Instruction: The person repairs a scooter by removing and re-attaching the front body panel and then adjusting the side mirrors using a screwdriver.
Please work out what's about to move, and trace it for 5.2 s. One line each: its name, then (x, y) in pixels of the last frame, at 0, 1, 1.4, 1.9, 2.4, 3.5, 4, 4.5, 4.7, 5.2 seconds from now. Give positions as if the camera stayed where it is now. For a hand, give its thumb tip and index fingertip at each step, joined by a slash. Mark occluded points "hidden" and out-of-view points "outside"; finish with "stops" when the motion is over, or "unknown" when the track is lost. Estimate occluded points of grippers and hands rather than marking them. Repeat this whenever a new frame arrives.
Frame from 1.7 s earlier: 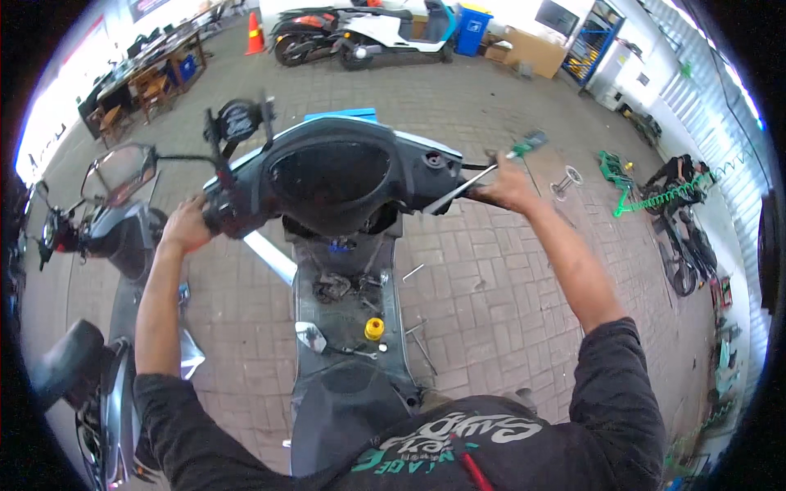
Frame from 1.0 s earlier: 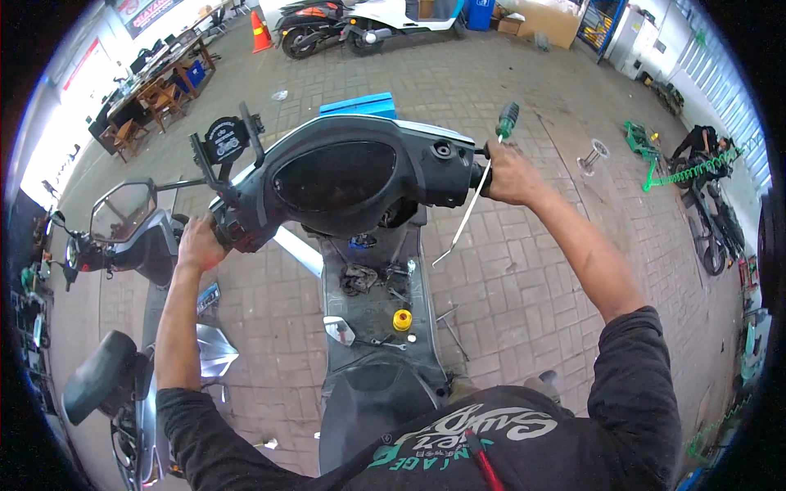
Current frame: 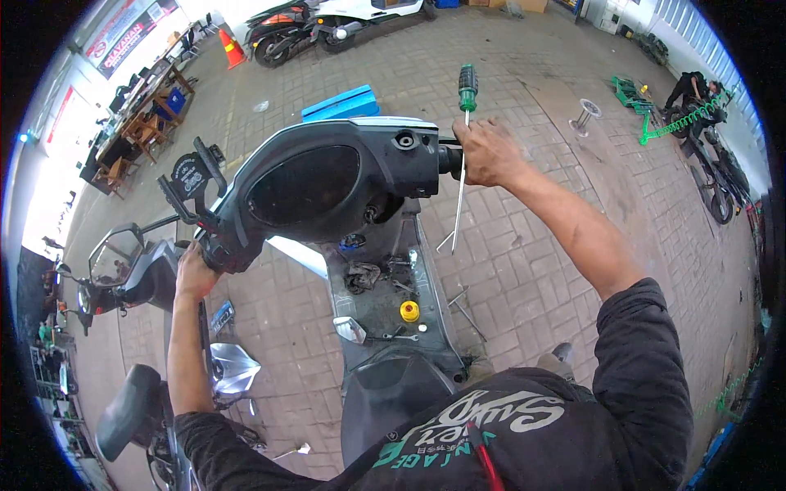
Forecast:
green-handled screwdriver: (464, 153) (541, 199) (565, 207) (524, 229) (393, 297) (473, 205) stops
black side mirror: (350, 329) (350, 329) (350, 329) (350, 329) (345, 330) outside (390, 12) (404, 101) (320, 211) (290, 64)
scooter handlebar with dashboard: (305, 187) (281, 200) stops
left hand: (228, 263)/(215, 238) (455, 339)/(438, 340) (467, 320)/(456, 327) (398, 330)/(395, 341) (371, 340)/(365, 345) (489, 171)/(454, 167) (373, 111)/(363, 102) (398, 119)/(384, 105) (378, 130)/(364, 126) (374, 105)/(358, 117)
right hand: (466, 162)/(464, 134) (536, 193)/(537, 198) (564, 220)/(568, 218) (527, 232)/(526, 230) (401, 296)/(396, 292) (538, 47)/(425, 23) (384, 98)/(323, 70) (411, 136)/(365, 59) (401, 136)/(331, 105) (332, 94)/(323, 110)

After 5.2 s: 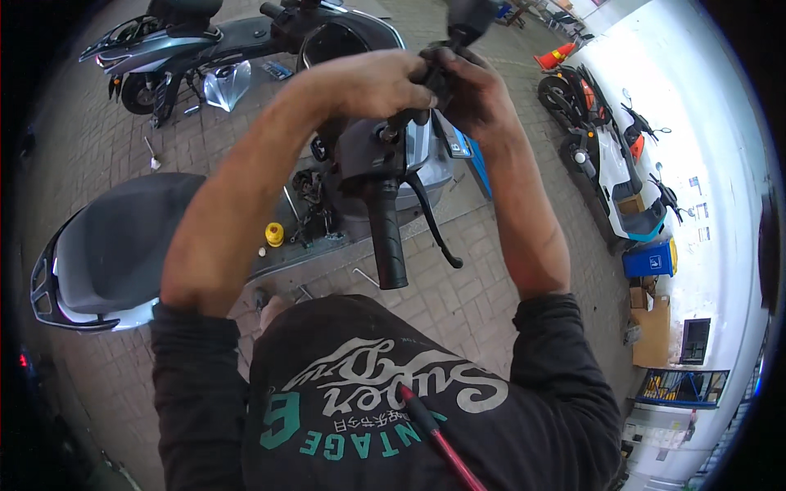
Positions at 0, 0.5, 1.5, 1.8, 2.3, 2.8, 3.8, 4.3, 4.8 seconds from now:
black side mirror: (470, 17) (536, 75) outside outside outside (556, 256) (575, 114) outside outside
left hand: (435, 99)/(423, 95) (414, 100)/(412, 87) (384, 140)/(371, 106) (411, 112)/(401, 91) (437, 100)/(419, 89) (423, 123)/(426, 116) (418, 130)/(432, 112) (432, 133)/(439, 112) (436, 133)/(447, 114)
right hand: (438, 56)/(421, 55) (462, 77)/(453, 67) (357, 56)/(401, 75) (386, 23)/(378, 49) (530, 54)/(527, 43) (604, 299)/(536, 254) (544, 97)/(521, 108) (502, 34)/(471, 43) outside/(523, 2)

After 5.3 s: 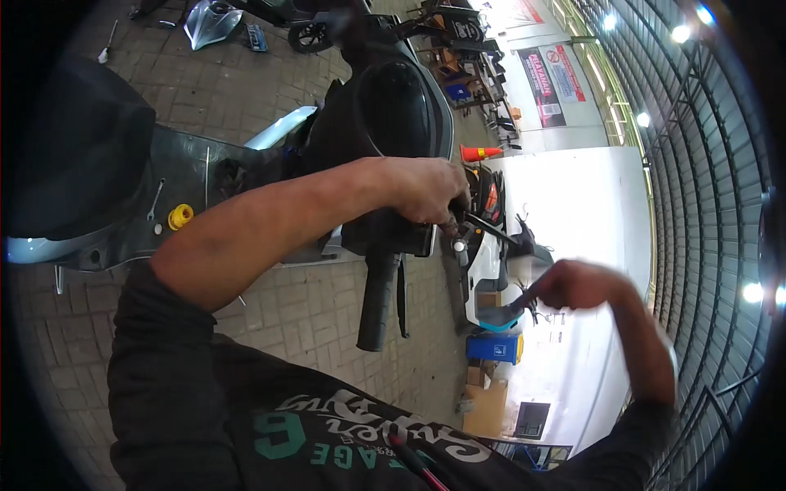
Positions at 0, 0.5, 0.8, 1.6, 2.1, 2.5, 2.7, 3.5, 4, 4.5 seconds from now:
black side mirror: (522, 276) (522, 234) (535, 241) (511, 335) (512, 315) (503, 310) (502, 306) (485, 315) (485, 313) (481, 322)
left hand: (451, 228)/(461, 213) (449, 230)/(456, 216) (445, 223)/(452, 208) (461, 242)/(475, 239) (393, 219)/(406, 194) (399, 219)/(409, 207) (394, 214)/(406, 204) (391, 216)/(402, 206) (386, 207)/(400, 199) (395, 219)/(402, 207)
right hand: (552, 257)/(542, 253) (559, 252)/(540, 238) (560, 229)/(548, 228) (525, 333)/(510, 262) (523, 312)/(507, 259) (515, 311)/(503, 262) (513, 308)/(498, 259) (500, 311)/(489, 264) (512, 290)/(487, 253) (512, 217)/(469, 188)

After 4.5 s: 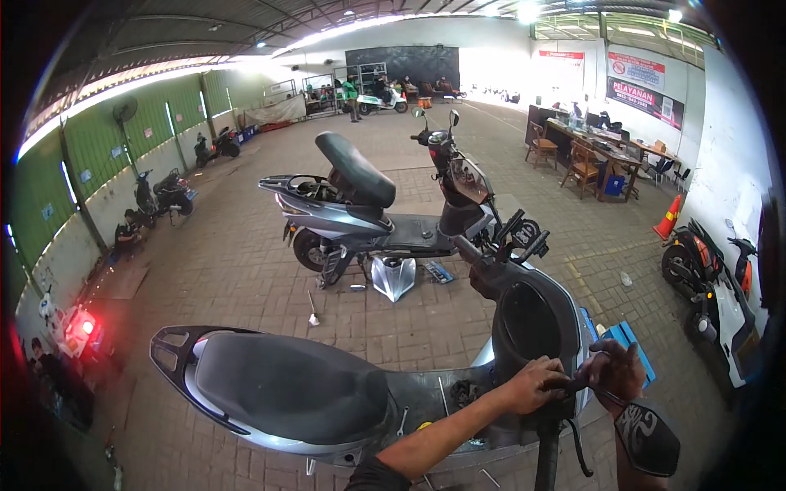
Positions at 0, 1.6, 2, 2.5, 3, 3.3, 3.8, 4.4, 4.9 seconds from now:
black side mirror: (646, 438) (643, 447) (643, 448) (629, 453) (662, 333) (651, 321) (653, 328) (653, 335) (613, 363)
left hand: (561, 392)/(567, 379) (604, 385)/(597, 388) (612, 376)/(598, 386) (556, 393)/(560, 373) (551, 399)/(551, 373) (551, 394)/(553, 376) (550, 394)/(557, 374) (589, 372)/(594, 355) (608, 375)/(609, 361)
right hand: (639, 341)/(594, 346) (691, 386)/(630, 413) (694, 389)/(629, 397) (594, 419)/(589, 379) (645, 350)/(607, 360) (643, 343)/(602, 357) (631, 329)/(605, 360) (606, 413)/(617, 388) (623, 376)/(633, 364)

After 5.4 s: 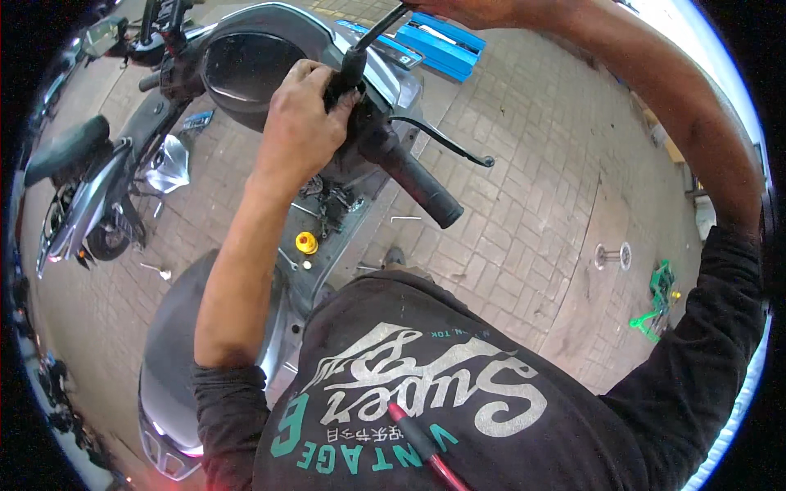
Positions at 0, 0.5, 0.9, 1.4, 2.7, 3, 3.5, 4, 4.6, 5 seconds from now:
black side mirror: (387, 21) (354, 15) (377, 26) (388, 33) (380, 56) (395, 41) (401, 10) (402, 9) (400, 12) (404, 20)
left hand: (351, 92)/(337, 74) (353, 91)/(338, 71) (352, 93)/(328, 77) (349, 96)/(338, 81) (357, 97)/(352, 61) (382, 86)/(363, 62) (374, 72)/(355, 52) (360, 76)/(347, 51) stops
right hand: (420, 0)/outside outside (414, 12)/outside (431, 10)/outside (447, 34)/(473, 13) (457, 25)/(480, 4) outside (419, 8)/outside (416, 19)/outside (440, 8)/(474, 0)

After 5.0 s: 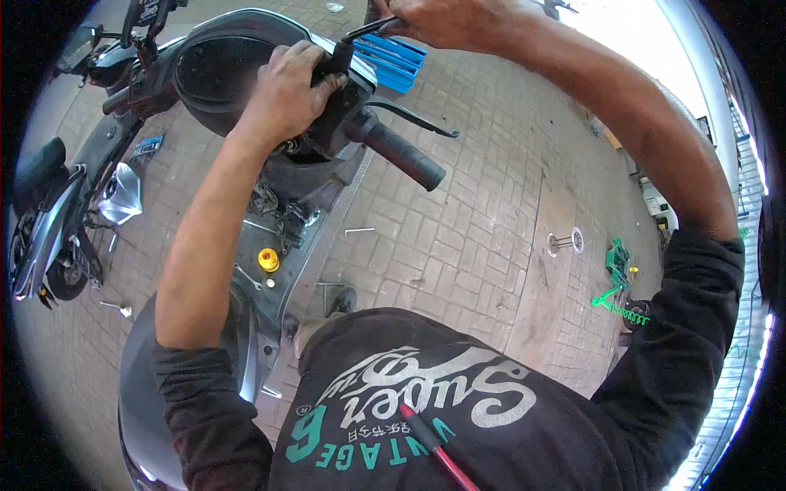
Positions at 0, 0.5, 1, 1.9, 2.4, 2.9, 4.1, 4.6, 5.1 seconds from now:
black side mirror: (377, 25) (386, 31) (408, 33) hidden hidden hidden (391, 65) (503, 39) hidden
left hand: (336, 75)/(322, 54) (339, 70)/(339, 37) (387, 49)/(394, 26) (404, 46)/(406, 22) (410, 61)/(413, 31) (398, 60)/(408, 44) (439, 100)/outside (301, 260)/(262, 255) (288, 288)/(270, 282)
right hand: (412, 14)/(440, 8) (424, 24)/(453, 25) (428, 20)/(454, 21) (348, 60)/(419, 32) (342, 63)/(433, 41) (354, 74)/(415, 57) (506, 136)/(479, 113) (430, 290)/(436, 281) (321, 253)/(323, 242)

